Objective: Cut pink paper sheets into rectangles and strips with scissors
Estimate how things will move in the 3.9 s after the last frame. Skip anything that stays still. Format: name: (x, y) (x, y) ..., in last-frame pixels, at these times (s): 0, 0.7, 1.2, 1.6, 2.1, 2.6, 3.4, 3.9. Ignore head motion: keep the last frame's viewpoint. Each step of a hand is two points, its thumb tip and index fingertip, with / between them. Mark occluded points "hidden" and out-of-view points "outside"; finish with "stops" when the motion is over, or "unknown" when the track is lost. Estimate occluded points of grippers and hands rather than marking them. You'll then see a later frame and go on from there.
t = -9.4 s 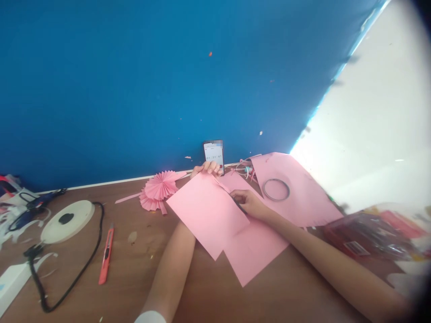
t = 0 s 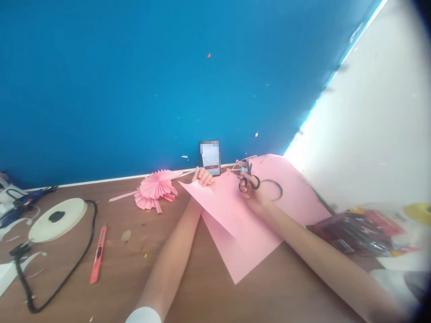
small pink paper sheet: (217, 208) (220, 216) (222, 221) (221, 225) (227, 231) (233, 238) (237, 235) (218, 216)
black-handled scissors: (246, 176) (239, 185) (247, 174) (245, 176) (242, 180) (244, 176) (248, 173) (273, 163)
thin pink paper strip: hidden hidden hidden hidden hidden hidden (233, 166) (251, 150)
right hand: (248, 174)/(244, 175) (239, 181)/(227, 184) (245, 176)/(239, 171) (244, 178)/(237, 174) (240, 181)/(234, 189) (242, 177)/(236, 177) (243, 176)/(242, 167) (260, 165)/(264, 158)

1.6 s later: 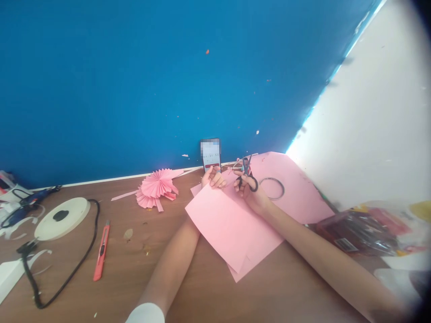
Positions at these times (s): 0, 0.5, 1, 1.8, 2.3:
small pink paper sheet: (222, 224) (227, 230) (233, 237) (237, 234) (218, 215)
black-handled scissors: (245, 175) (242, 179) (243, 175) (248, 172) (273, 161)
thin pink paper strip: hidden hidden hidden (233, 164) (250, 148)
right hand: (244, 176)/(237, 172) (239, 180)/(233, 187) (241, 176)/(236, 176) (243, 174)/(242, 166) (260, 164)/(265, 157)

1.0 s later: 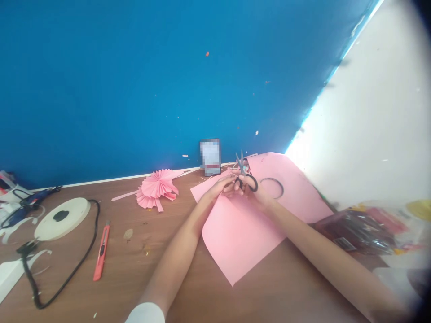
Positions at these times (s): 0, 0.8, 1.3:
small pink paper sheet: (233, 237) (237, 234) (218, 215)
black-handled scissors: (243, 175) (248, 172) (272, 162)
thin pink paper strip: hidden (232, 165) (250, 149)
left hand: (236, 178)/(237, 185) (230, 172)/(230, 176) (204, 161)/(209, 169)
right hand: (241, 176)/(235, 176) (242, 175)/(241, 166) (260, 164)/(264, 157)

